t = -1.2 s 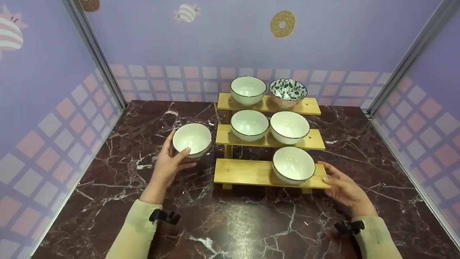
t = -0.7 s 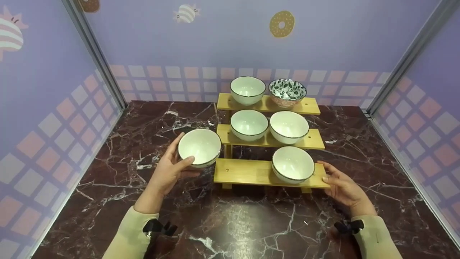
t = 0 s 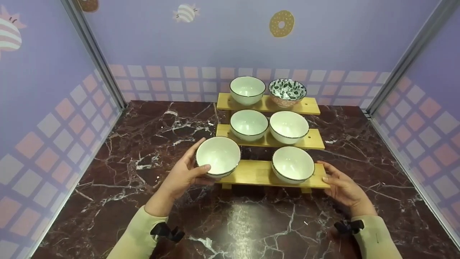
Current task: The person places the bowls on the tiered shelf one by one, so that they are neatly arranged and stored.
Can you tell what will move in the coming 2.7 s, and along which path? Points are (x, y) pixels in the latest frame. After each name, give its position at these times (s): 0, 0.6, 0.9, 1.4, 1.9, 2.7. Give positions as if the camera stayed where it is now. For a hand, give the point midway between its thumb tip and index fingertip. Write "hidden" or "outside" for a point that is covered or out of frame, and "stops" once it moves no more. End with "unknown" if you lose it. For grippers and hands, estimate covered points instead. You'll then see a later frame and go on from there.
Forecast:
white bowl with dark rim: (218, 157) (239, 161) (245, 162) (248, 163) stops
left hand: (205, 150) (226, 153) (232, 153) (236, 155) stops

